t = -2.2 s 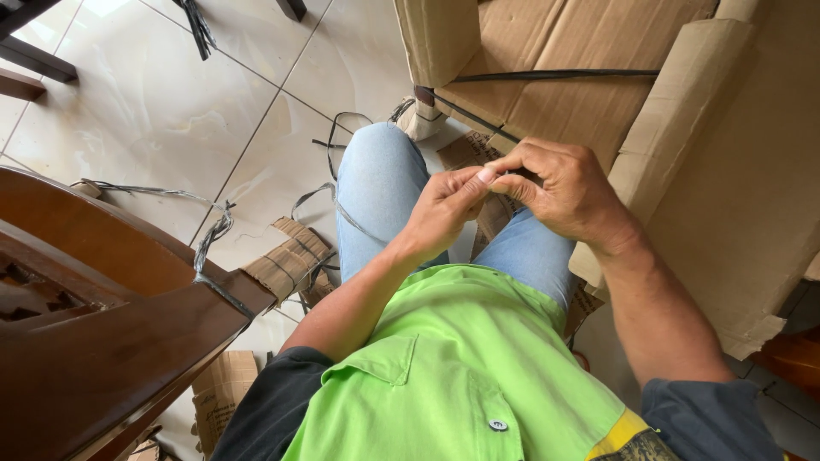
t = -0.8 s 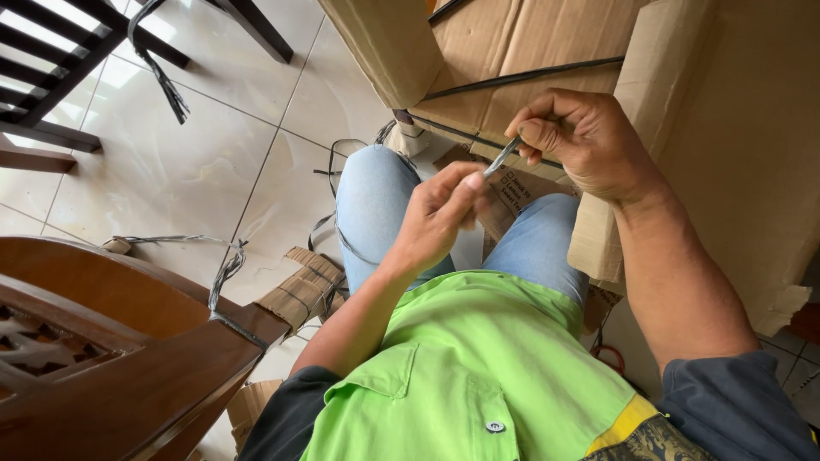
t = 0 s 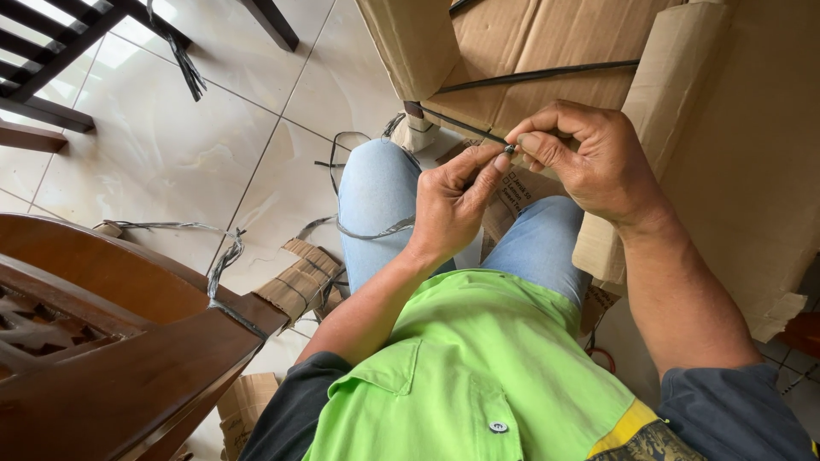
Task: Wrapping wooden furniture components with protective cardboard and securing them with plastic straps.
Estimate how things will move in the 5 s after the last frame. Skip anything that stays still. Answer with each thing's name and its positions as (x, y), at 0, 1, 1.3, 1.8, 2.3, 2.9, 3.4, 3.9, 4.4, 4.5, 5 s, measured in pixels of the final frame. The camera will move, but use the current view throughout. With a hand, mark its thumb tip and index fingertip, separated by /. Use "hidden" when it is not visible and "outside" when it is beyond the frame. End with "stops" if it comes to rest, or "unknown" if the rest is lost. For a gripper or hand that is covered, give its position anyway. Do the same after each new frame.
dark grey plastic strap: (509, 150) (495, 145) (500, 134) (471, 152) (491, 140) (469, 130) (458, 132) (467, 135) (482, 138) stops
left hand: (505, 158)/(513, 147) (496, 150)/(502, 149) (491, 141)/(487, 139) (481, 136)/(483, 145) (485, 135)/(491, 140) (473, 136)/(471, 145) (466, 137)/(467, 138) (468, 149)/(469, 135) (475, 145)/(480, 143) stops
right hand: (521, 135)/(516, 134) (505, 131)/(498, 130) (528, 119)/(525, 137) (478, 148)/(486, 155) (494, 132)/(490, 131) (485, 131)/(488, 90) (479, 131)/(464, 123) (483, 121)/(484, 118) (491, 117)/(495, 116) (490, 120)/(494, 119) (475, 146)/(461, 114)

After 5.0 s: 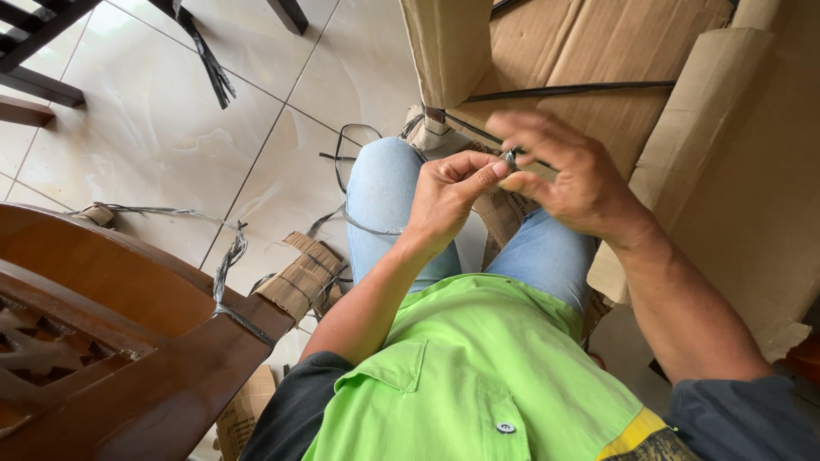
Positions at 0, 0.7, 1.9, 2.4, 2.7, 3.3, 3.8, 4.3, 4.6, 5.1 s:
dark grey plastic strap: (510, 160) (500, 169) (523, 135) (527, 123) outside (432, 101) (425, 111) (421, 95) (429, 84) (435, 69)
left hand: (506, 163)/(508, 164) (477, 183)/(481, 195) (439, 98)/(443, 84) outside outside/(357, 32) (435, 120)/(444, 134) (415, 106)/(421, 103) (405, 93)/(416, 94) (411, 92)/(417, 89) (400, 95)/(398, 98)
right hand: (505, 167)/(494, 132) (616, 99)/(615, 116) (596, 32)/(583, 21) outside/(496, 8) outside/(520, 4) (467, 123)/(458, 101) (428, 156)/(435, 160) (463, 95)/(427, 72) (444, 104)/(425, 100) (541, 23)/(519, 40)

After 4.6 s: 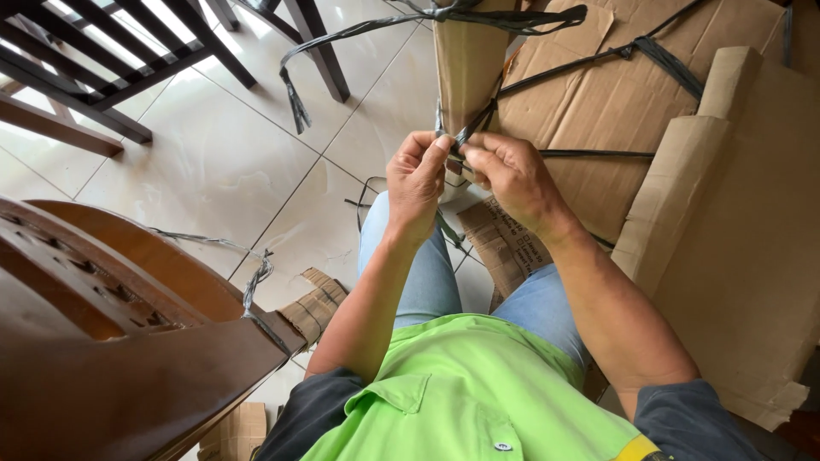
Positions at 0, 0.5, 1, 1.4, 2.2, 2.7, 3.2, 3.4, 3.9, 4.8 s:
dark grey plastic strap: (459, 138) (464, 129) (461, 126) (461, 137) (464, 135) (462, 132) (463, 134) (467, 132) (461, 195) (461, 195)
left hand: (444, 142)/(450, 140) (435, 145)/(433, 147) (433, 167)/(432, 182) (470, 161)/(468, 165) (466, 149)/(464, 164) (453, 142)/(460, 147) (458, 150)/(454, 137) (436, 147)/(421, 126) (402, 152)/(384, 133) unknown
right hand: (471, 151)/(455, 149) (548, 99)/(531, 110) (559, 129)/(544, 142) (494, 190)/(486, 178) (482, 133)/(488, 138) (477, 151)/(466, 143) (480, 132)/(475, 135) (524, 106)/(514, 110) (557, 115)/(557, 99) (572, 333)/(584, 312)

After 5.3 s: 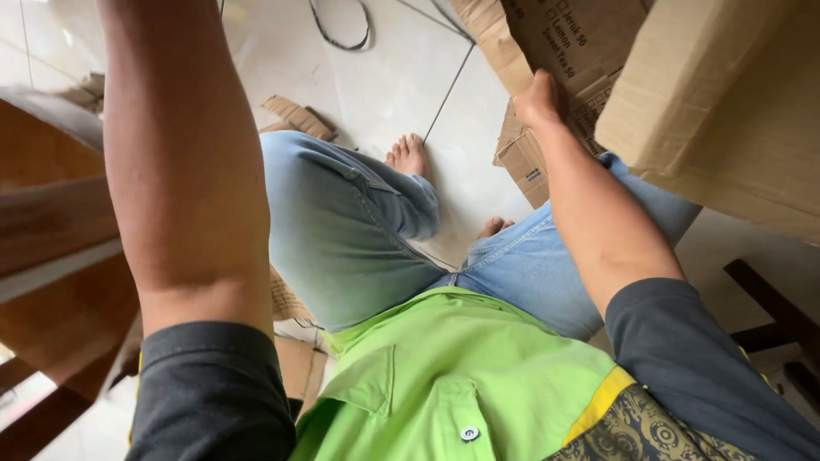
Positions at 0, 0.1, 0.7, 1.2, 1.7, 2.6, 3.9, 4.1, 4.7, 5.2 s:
long folded cardboard strip: hidden hidden (306, 210) (298, 185) (257, 278) outside outside hidden outside hidden
large printed cardboard sheet: (564, 51) (558, 58) (511, 13) (557, 37) stops
right hand: (529, 103)/(533, 83) (525, 88)/(522, 78) (485, 104)/(494, 82) (494, 124)/(494, 95) (502, 111)/(503, 87) (547, 270)/(558, 166) outside outside outside outside

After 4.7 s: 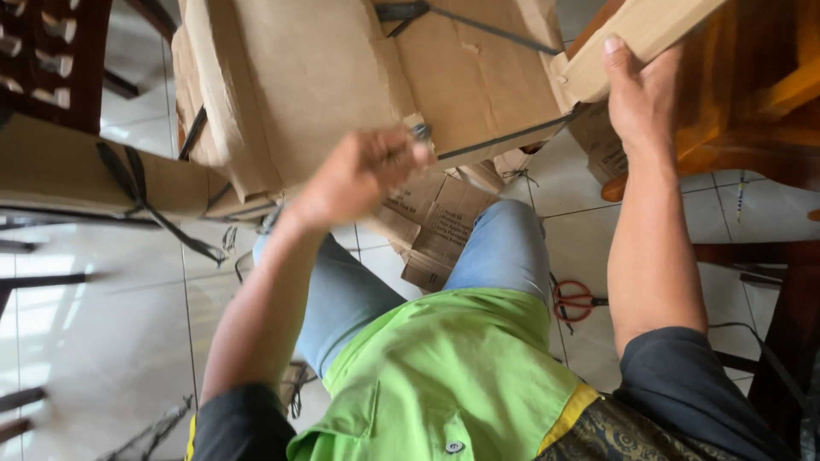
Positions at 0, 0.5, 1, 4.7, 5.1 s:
long folded cardboard strip: (647, 32) outside (679, 1) (646, 87) (676, 79)
long black plastic strap: (419, 132) (414, 72) (383, 94) (358, 63) (358, 63)
blue-grey plastic strap: hidden hidden hidden (648, 186) (559, 247)
left hand: (428, 153)/(425, 175) outside (494, 74)/(455, 92) (633, 36)/(617, 37) (679, 33)/(644, 34)
right hand: (613, 41)/(649, 18) (673, 26)/(670, 3) (655, 30)/(710, 0) (783, 194)/(750, 196) (582, 294)/(610, 297)

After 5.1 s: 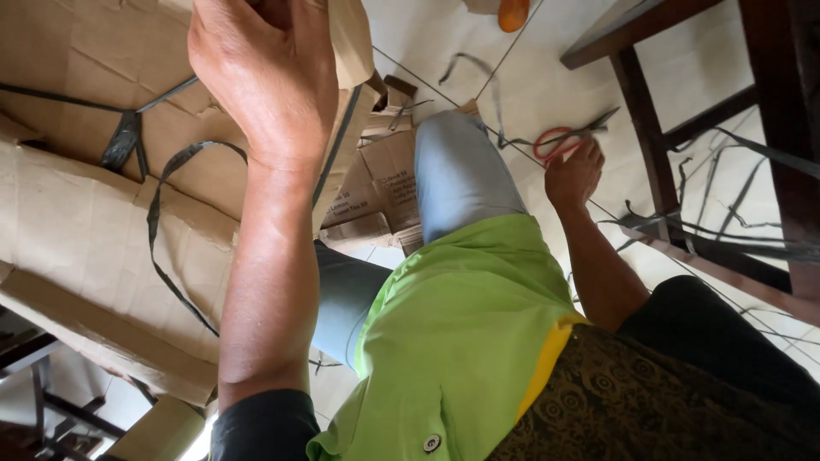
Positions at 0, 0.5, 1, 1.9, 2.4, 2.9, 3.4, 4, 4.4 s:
long folded cardboard strip: (351, 36) (347, 8) outside outside outside outside outside outside outside
blue-grey plastic strap: (500, 128) (517, 78) (503, 120) outside outside (338, 26) (313, 5) outside outside
left hand: outside/(265, 15) outside outside outside outside outside outside outside/(249, 14) outside
right hand: (555, 154)/(584, 132) (523, 92)/(533, 85) (505, 114)/(507, 111) outside outside outside outside outside (375, 126)/(344, 114)

